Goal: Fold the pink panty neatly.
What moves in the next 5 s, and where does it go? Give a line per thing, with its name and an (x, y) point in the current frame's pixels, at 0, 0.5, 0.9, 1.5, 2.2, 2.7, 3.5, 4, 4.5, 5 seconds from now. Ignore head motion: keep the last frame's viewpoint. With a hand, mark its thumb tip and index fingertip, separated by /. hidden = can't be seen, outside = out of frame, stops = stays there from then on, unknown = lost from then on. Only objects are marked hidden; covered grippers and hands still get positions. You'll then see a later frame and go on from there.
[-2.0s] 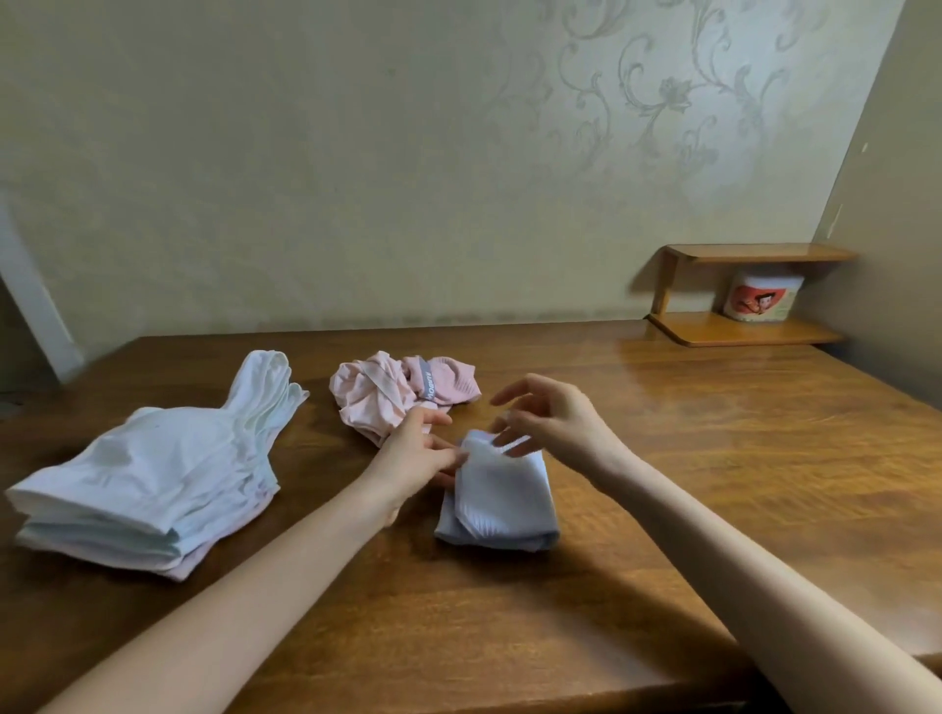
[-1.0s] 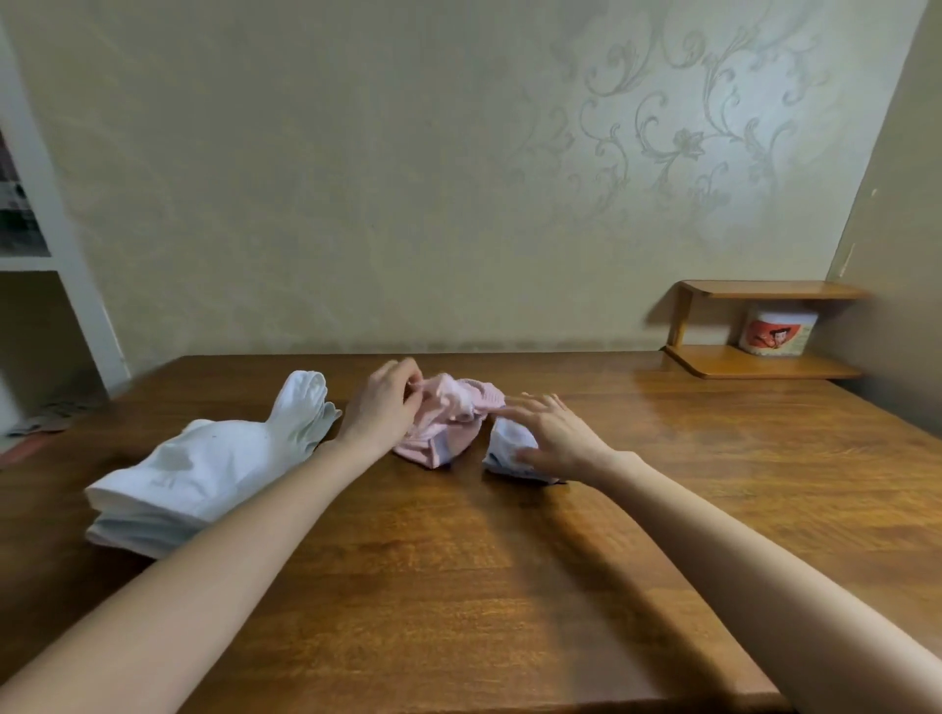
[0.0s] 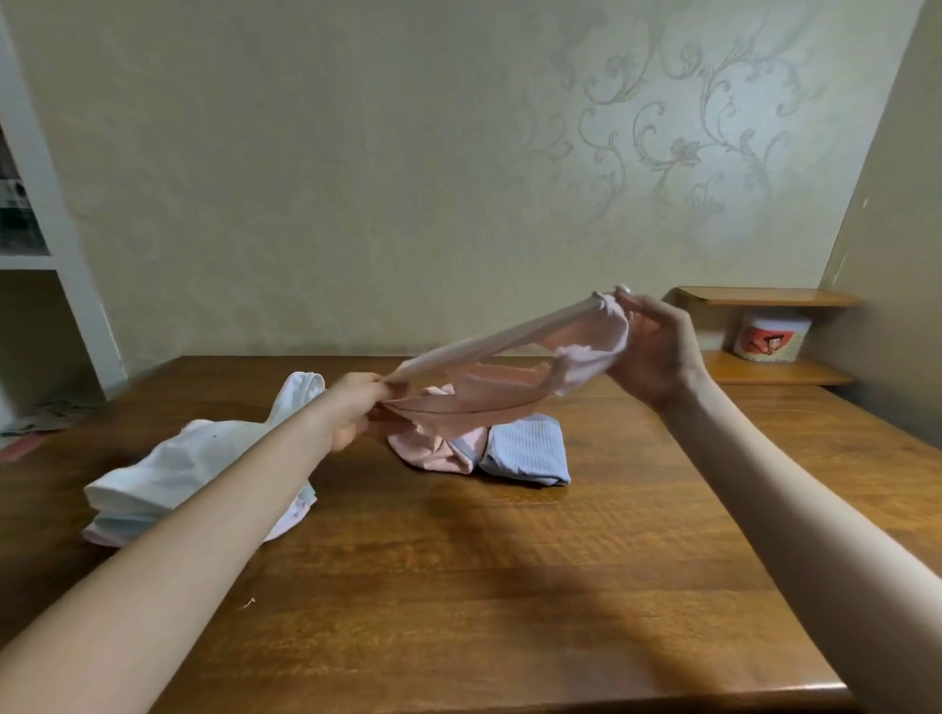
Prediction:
light pink panty: (500, 375) (513, 398) (518, 412) (498, 424) (486, 440) (498, 401) (502, 448) (513, 417) (504, 400) (505, 407)
left hand: (406, 393)/(411, 394) (440, 358)/(434, 394) (413, 362)/(408, 375) (393, 349)/(390, 328) (373, 428)/(379, 423) (374, 414)/(409, 401) (475, 417)/(483, 419) (483, 448)/(460, 452) (394, 337)/(417, 345) (409, 342)/(382, 362)
right hand: (614, 297)/(610, 294) (633, 327)/(627, 341) (643, 334)/(645, 355) (613, 378)/(593, 380) (603, 403)/(600, 409) (627, 403)/(611, 414) (485, 419)/(469, 380) (567, 345)/(568, 345) (640, 360)/(651, 377) (660, 318)/(663, 341)

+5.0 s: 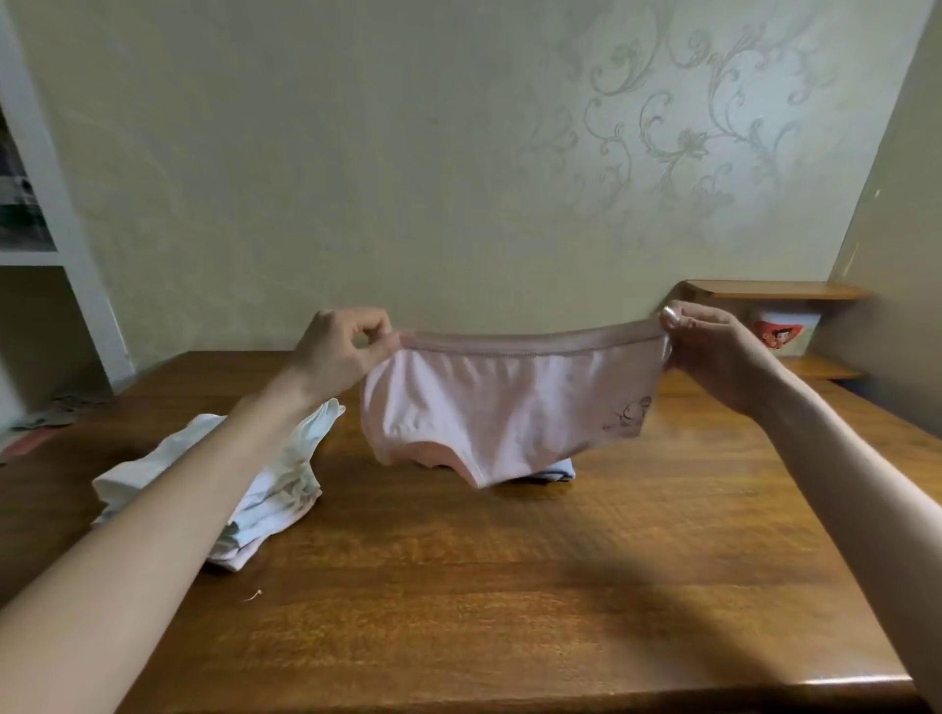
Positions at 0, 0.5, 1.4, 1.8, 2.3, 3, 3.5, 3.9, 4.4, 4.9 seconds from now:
light pink panty: (509, 400) (480, 376) (519, 389) (525, 556) (522, 543) (487, 541) (514, 526) (563, 533) (562, 527) (513, 538)
left hand: (413, 335)/(386, 355) (361, 298)/(364, 292) (361, 280)/(337, 240) (429, 477)/(432, 454) outside/(541, 623) (404, 508)/(382, 481) (405, 478)/(415, 472) (526, 506)/(531, 476) (532, 582)/(567, 531) (466, 502)/(454, 464)
right hand: (666, 311)/(670, 334) (596, 354)/(598, 358) (694, 297)/(698, 259) (601, 463)/(592, 437) outside/(524, 615) (500, 504)/(492, 498) (474, 543)/(447, 508) (608, 458)/(601, 448) (596, 478)/(589, 442) (512, 471)/(496, 461)

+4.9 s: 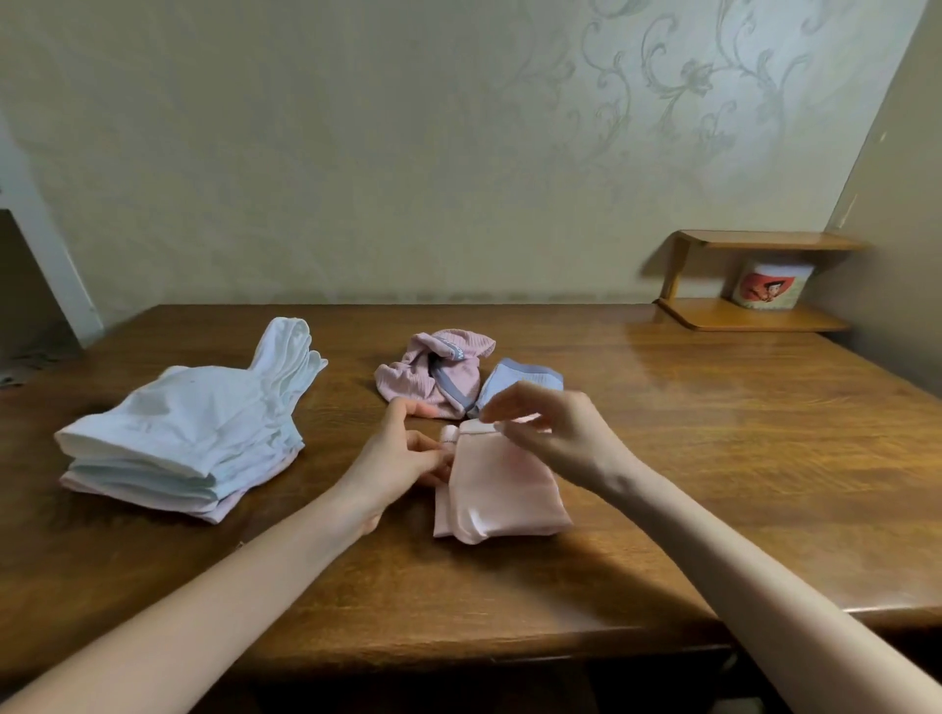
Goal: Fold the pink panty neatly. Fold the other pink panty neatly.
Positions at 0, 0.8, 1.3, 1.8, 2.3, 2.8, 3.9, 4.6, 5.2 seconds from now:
folded blue panty: (521, 377) (521, 377) (521, 377) (508, 388) (486, 435) (504, 448) (495, 448) (545, 371) (548, 375)
light pink panty: (500, 486) (498, 488) (490, 480) (501, 469) (499, 499) (501, 506) (475, 504) (529, 418) (558, 401)
ribbed pink panty with gray waistband: (436, 371) (436, 371) (436, 371) (436, 371) (436, 371) (436, 371) (436, 371) (448, 359) (431, 403)
left hand: (452, 453)/(440, 415) (514, 477)/(526, 418) (511, 558)/(548, 495) (515, 502)/(558, 482) (476, 432)/(455, 387) (486, 465)/(445, 430) (421, 492)/(437, 464) (439, 391)/(461, 382) (413, 365)/(418, 358)
right hand: (500, 420)/(483, 411) (512, 417)/(494, 389) (542, 407)/(549, 343) (527, 392)/(514, 360) (509, 443)/(495, 408) (519, 449)/(504, 402) (509, 499)/(459, 438) (548, 414)/(513, 389) (458, 385)/(462, 380)

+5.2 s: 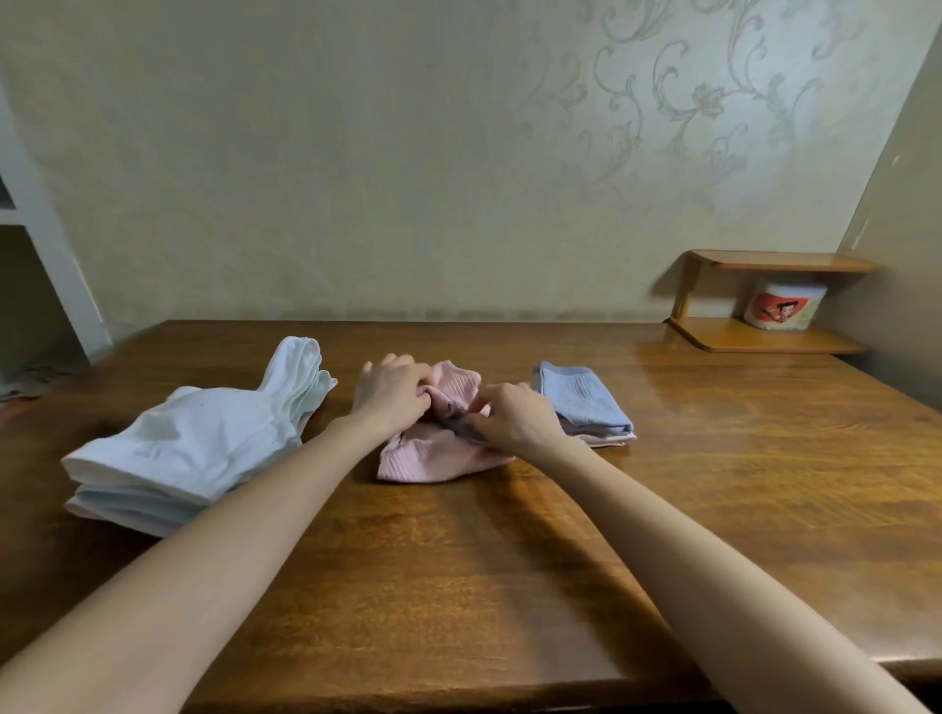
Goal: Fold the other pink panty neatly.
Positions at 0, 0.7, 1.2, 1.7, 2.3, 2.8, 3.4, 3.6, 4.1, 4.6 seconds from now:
ribbed pink panty with gray waistband: (445, 427) (443, 423) (517, 385) (494, 390) (465, 373) (452, 441) (497, 403) (500, 402) (515, 544) (513, 564)
left hand: (426, 386)/(430, 379) (454, 319)/(493, 329) (442, 359)/(476, 374) (422, 339)/(396, 378) (368, 354)/(361, 352) (301, 272)/(278, 294) (369, 322)/(358, 314) (355, 301)/(337, 264) (384, 434)/(391, 411) (467, 631)/(508, 555)
right hand: (471, 407)/(475, 403) (495, 339)/(470, 336) (530, 311)/(524, 301) (582, 324)/(627, 350) (567, 374)/(567, 373) (640, 342)/(657, 371) (635, 326)/(634, 316) (660, 327)/(664, 292) (636, 421)/(623, 414) outside/(506, 657)

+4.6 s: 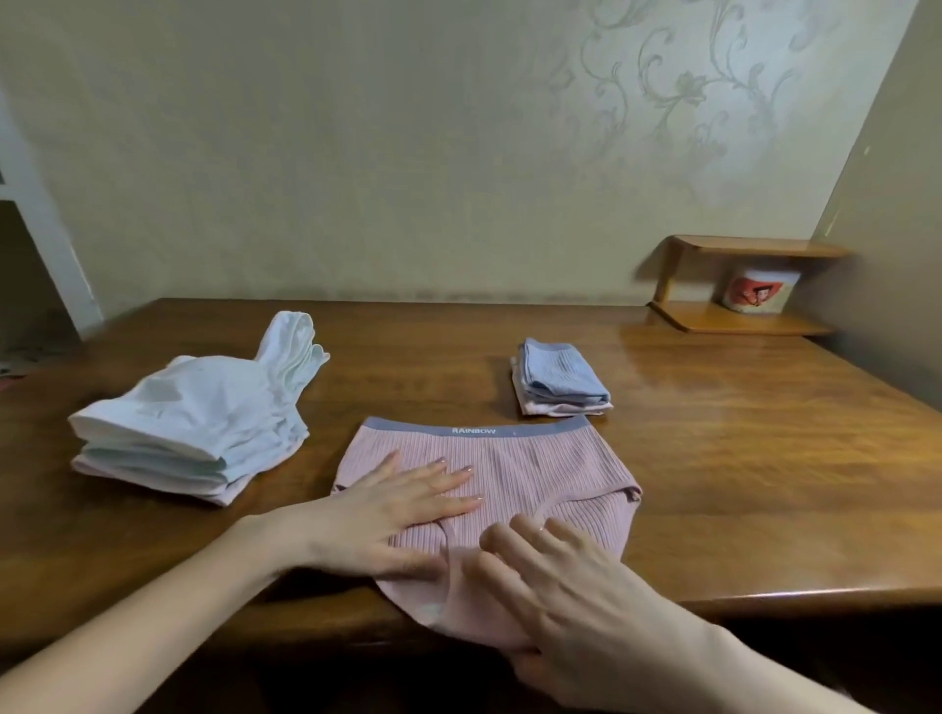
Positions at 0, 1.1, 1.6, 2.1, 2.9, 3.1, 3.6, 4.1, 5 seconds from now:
ribbed pink panty with gray waistband: (493, 508) (482, 463) (469, 463) (533, 474) (474, 467) (447, 468) (446, 468) (450, 468) (525, 311)
left hand: (451, 569)/(489, 507) (373, 442)/(376, 432) (360, 410)/(373, 419) (524, 474)/(537, 442) (451, 439)/(448, 405) (422, 432)/(440, 426) (449, 443)/(440, 421) (409, 456)/(430, 470) (495, 331)/(472, 291)
right hand: (516, 676)/(485, 588) (447, 486)/(419, 446) (454, 485)/(427, 438) (588, 446)/(601, 431) (492, 400)/(480, 389) (460, 445)/(442, 408) (453, 527)/(427, 432) (459, 527)/(432, 439) (543, 327)/(562, 279)

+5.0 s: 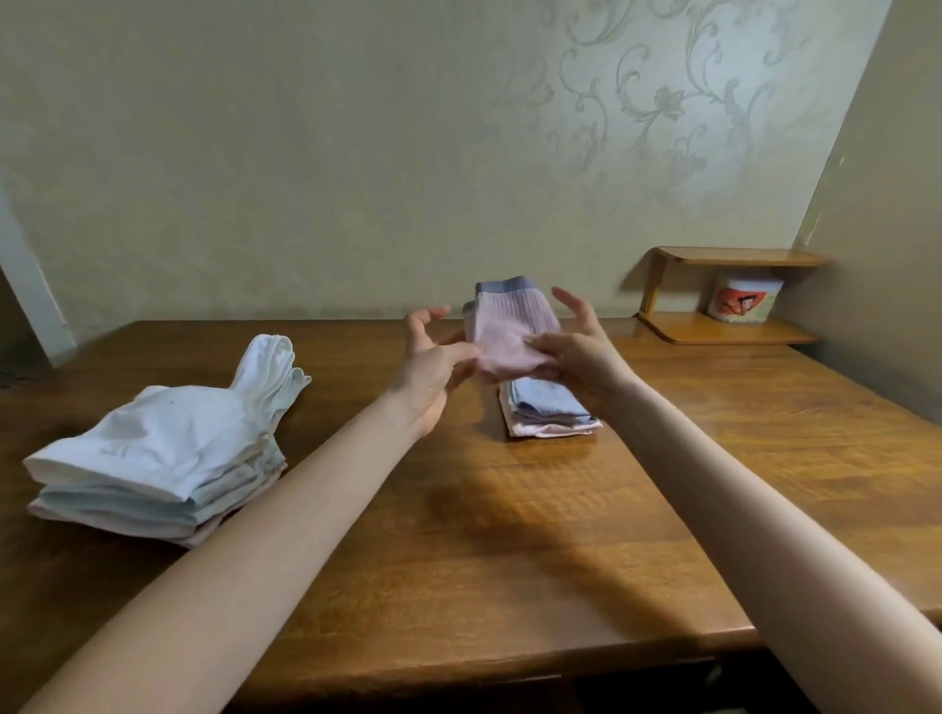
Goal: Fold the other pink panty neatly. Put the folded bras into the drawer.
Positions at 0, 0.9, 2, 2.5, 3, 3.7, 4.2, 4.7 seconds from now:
folded blue panty: (548, 400) hidden (581, 439) (685, 464) (802, 494) stops
ribbed pink panty with gray waistband: (511, 328) (546, 382) (611, 401) (681, 419) (789, 446) stops
stack of folded bras: (169, 449) (169, 449) (416, 433) (802, 583) outside outside outside outside
left hand: (478, 354)/(454, 313) (183, 354)/(116, 340) (410, 442)/(417, 423) (709, 600)/(741, 565) outside outside outside (850, 704)/outside
right hand: (528, 349)/(546, 299) (499, 417)/(510, 370) (561, 453)/(576, 421) unknown

